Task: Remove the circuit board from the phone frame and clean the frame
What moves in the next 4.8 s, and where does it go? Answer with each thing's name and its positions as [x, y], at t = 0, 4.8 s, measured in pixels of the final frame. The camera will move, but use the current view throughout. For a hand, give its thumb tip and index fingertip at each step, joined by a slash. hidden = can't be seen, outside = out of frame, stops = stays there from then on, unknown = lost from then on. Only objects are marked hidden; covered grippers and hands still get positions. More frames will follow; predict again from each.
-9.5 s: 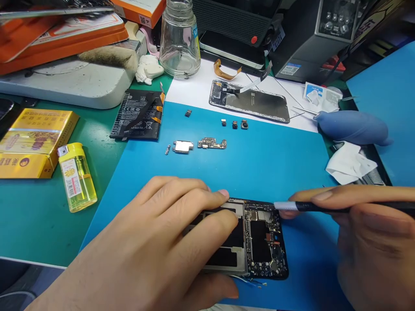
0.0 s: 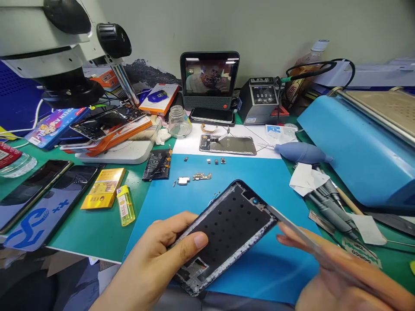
black phone frame with circuit board: [219, 237] [200, 259]
thin silver metal knife tool: [331, 257] [342, 296]
left hand: [208, 229]/[202, 252] [220, 281]/[219, 230]
right hand: [344, 271]/[314, 243] [298, 283]/[282, 269]

